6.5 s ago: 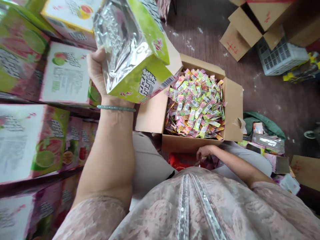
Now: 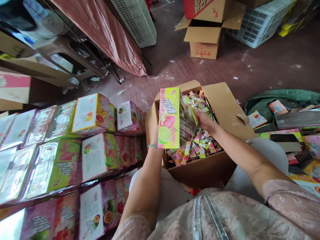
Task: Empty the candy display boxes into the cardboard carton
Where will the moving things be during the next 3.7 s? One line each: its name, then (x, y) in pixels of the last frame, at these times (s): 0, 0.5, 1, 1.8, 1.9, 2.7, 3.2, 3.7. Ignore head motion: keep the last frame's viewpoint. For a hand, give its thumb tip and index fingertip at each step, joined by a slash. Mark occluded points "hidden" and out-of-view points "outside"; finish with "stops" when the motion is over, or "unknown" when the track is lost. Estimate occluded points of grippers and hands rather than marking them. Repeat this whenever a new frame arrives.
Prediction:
green guava-lime candy display box: (176, 118) (171, 114) (165, 109) (161, 119) (166, 121) (109, 129) (113, 125) (117, 124)
heap of small candy packets: (196, 133) (196, 133) (196, 133) (196, 133) (196, 133) (191, 126) (193, 125) (190, 123)

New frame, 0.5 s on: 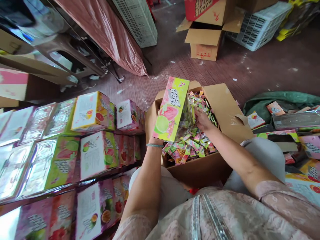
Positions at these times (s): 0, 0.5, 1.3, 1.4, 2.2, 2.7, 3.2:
green guava-lime candy display box: (172, 113) (166, 108) (162, 118) (167, 119) (109, 127) (114, 123) (118, 122)
heap of small candy packets: (194, 133) (194, 133) (194, 133) (194, 133) (191, 126) (192, 125) (189, 123)

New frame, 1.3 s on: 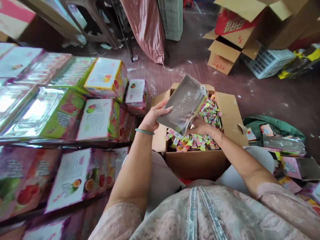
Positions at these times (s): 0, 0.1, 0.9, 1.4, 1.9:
green guava-lime candy display box: (182, 105) (186, 107) (136, 96) (140, 95) (147, 94)
heap of small candy packets: (198, 128) (198, 128) (193, 124) (194, 123) (194, 120)
left hand: (172, 110)/(173, 101) (173, 113)/(174, 102) (130, 103)/(129, 101) (135, 100)/(134, 101) (140, 102)/(140, 98)
right hand: (180, 133)/(179, 125) (181, 133)/(180, 130) (193, 108)/(193, 103) (195, 104)/(197, 100) (169, 127)/(167, 120)

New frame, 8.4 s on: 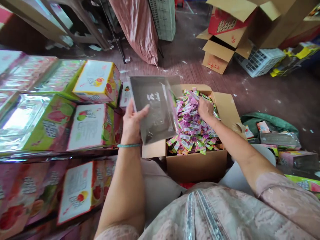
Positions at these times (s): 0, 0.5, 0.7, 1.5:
purple passion fruit candy display box: (154, 109) (140, 106) (139, 104) (146, 102)
left hand: (151, 109)/(142, 98) (135, 106)/(130, 101) (136, 107)/(129, 100) (147, 108)/(141, 102)
right hand: (200, 101)/(197, 99) (173, 134)/(174, 126) (190, 135)/(191, 128) (182, 120)/(187, 109)

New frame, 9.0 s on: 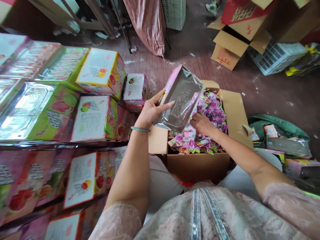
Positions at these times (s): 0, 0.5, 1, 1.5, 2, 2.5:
purple passion fruit candy display box: (179, 99) (147, 90) (139, 87) (136, 90) (148, 92) (147, 89)
left hand: (175, 103)/(169, 90) (143, 91)/(139, 90) (137, 91)/(134, 89) (132, 92)/(131, 90) (143, 92)/(141, 92) (144, 94)/(140, 92)
right hand: (192, 122)/(190, 126) (180, 111)/(180, 103) (183, 104)/(185, 97) (170, 94)/(170, 83) unknown

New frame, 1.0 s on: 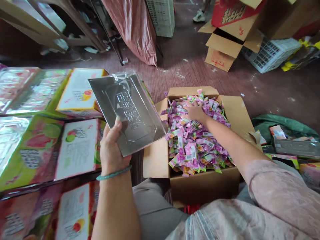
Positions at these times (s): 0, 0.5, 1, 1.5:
purple passion fruit candy display box: (129, 113) (126, 117) (140, 116) (138, 113)
left hand: (126, 120)/(123, 115) (121, 121)/(120, 117) (135, 120)/(132, 118) (135, 121)/(131, 118)
right hand: (182, 116)/(183, 108) (166, 108)/(165, 96) unknown

